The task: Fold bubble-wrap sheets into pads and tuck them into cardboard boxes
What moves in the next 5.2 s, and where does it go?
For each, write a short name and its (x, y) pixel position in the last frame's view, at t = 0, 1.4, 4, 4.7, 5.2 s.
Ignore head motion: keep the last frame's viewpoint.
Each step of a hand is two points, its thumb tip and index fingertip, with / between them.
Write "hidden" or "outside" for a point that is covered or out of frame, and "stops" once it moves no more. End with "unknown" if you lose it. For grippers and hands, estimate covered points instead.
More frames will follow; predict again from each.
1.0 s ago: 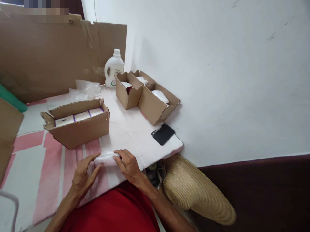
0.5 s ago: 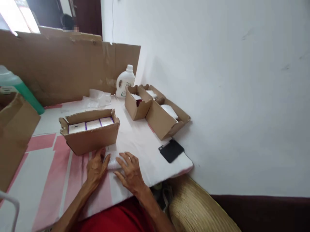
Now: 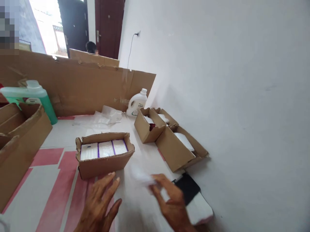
bubble-wrap sheet: (142, 176) (167, 142) stops
cardboard box of red snack packets: (7, 164) (7, 164) hidden hidden (94, 149)
bubble-wrap sheet: hidden hidden (109, 112) (109, 111) (113, 106)
left hand: (114, 196)/(117, 179) (82, 166)/(74, 143) unknown
right hand: (150, 184)/(146, 180) (137, 140)/(134, 137) (117, 166)/(114, 162) (112, 117)/(116, 111) (125, 108)/(123, 106)

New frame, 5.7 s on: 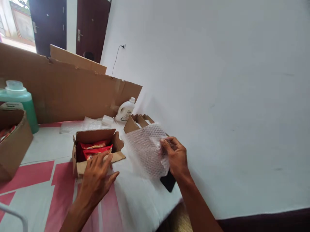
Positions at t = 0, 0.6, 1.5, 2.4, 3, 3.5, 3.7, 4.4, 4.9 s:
bubble-wrap sheet: (147, 151) (133, 231) (123, 224) (120, 217) (121, 214) (117, 213) (118, 212) (130, 230) (129, 217)
left hand: (112, 169)/(113, 156) outside/(124, 216) outside/(105, 227) outside outside/(108, 222) outside outside/(110, 231) outside outside
right hand: (160, 139)/(162, 142) (139, 195)/(138, 200) outside/(131, 198) (135, 208)/(137, 213) (135, 207)/(136, 208) outside/(118, 209) (128, 229)/(128, 206) outside (138, 228)/outside

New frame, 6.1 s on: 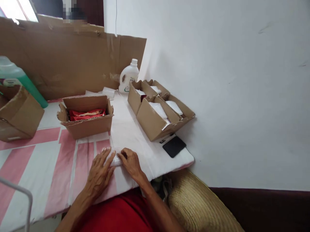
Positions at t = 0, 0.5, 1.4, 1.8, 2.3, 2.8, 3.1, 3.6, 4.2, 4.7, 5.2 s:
cardboard box of red snack packets: (87, 117) (87, 117) (87, 117) (87, 117) (86, 119) (88, 124) (77, 122) (126, 103) (130, 98) stops
bubble-wrap sheet: (114, 159) (114, 154) (88, 114) (86, 117) (128, 96) stops
cardboard box of red and brown packets: (17, 114) (17, 114) (17, 114) (17, 114) (17, 114) (17, 114) (17, 114) (17, 114) (17, 114) (5, 119) hidden
left hand: (112, 166)/(113, 152) (106, 164)/(116, 154) (79, 135)/(76, 124) (71, 131)/(62, 120) unknown
right hand: (120, 153)/(121, 157) (117, 162)/(115, 158) (85, 119)/(89, 117) (82, 119)/(79, 113) (112, 116)/(104, 117) (113, 131)/(113, 121) (105, 136)/(109, 123) (129, 121)/(136, 114) (125, 123)/(131, 118) (111, 122)/(108, 117) (108, 99)/(110, 91)

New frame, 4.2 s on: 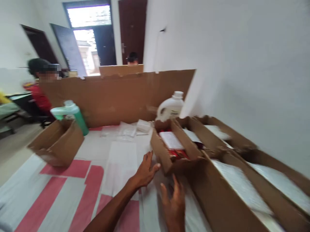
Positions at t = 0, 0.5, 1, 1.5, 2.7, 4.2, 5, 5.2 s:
cardboard box of red and brown packets: (58, 143) (52, 146) hidden hidden (109, 162) stops
long bubble-wrap sheet: (144, 126) (144, 126) (144, 126) (139, 124) (152, 225) outside outside outside
left hand: (156, 163)/(150, 151) (61, 146)/(57, 144) unknown
right hand: (160, 183)/(169, 173) (139, 173)/(137, 164) (139, 133)/(143, 124) (141, 126)/(141, 125) (182, 205)/(185, 215) outside outside (135, 229)/outside

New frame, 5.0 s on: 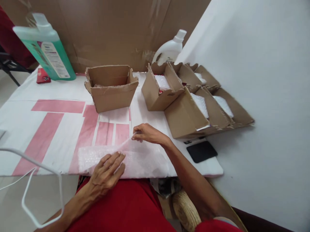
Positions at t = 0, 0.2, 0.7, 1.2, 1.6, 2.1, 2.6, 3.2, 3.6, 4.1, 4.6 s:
long bubble-wrap sheet: (124, 159) (121, 153) (119, 144) (119, 151) (116, 156) (116, 156) (117, 148) (114, 146) (115, 147) (120, 147) (122, 148)
left hand: (118, 169)/(124, 166) (117, 169)/(123, 165) (100, 149)/(101, 135) (104, 151)/(97, 133) (89, 172)/(97, 158) (85, 161)/(87, 156) (90, 145)/(88, 144) (113, 168)/(118, 155) (113, 167)/(118, 155) (111, 167)/(113, 152) (107, 176)/(113, 163)
right hand: (132, 138)/(137, 139) (131, 133)/(137, 133) (85, 159)/(96, 133) (145, 153)/(154, 134) (148, 182)/(146, 153) (156, 162)/(151, 157) (152, 152)/(152, 156) (155, 152)/(155, 151) (127, 166)/(135, 148) (119, 159)/(114, 154) (126, 160)/(123, 158)

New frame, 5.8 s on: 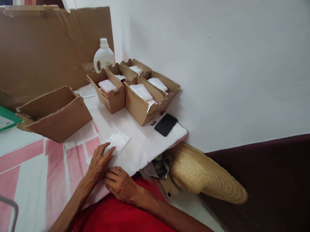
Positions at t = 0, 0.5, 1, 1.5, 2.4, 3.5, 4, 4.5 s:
long bubble-wrap sheet: (114, 147) (114, 147) (110, 155) (116, 146) (117, 145) (46, 110) (56, 114) (53, 112)
left hand: (109, 154)/(114, 149) (107, 159)/(110, 157) (92, 174)/(97, 165) (112, 141)/(112, 132) (121, 161)/(120, 147) (37, 116)/(30, 107) (43, 117)/(48, 108) (34, 130)/(26, 125)
right hand: (105, 186)/(104, 184) (115, 163)/(109, 156) (115, 165)/(111, 157) (121, 154)/(121, 157) (116, 138)/(118, 133) (55, 109)/(58, 107) (61, 107)/(65, 104) (89, 115)/(83, 107)

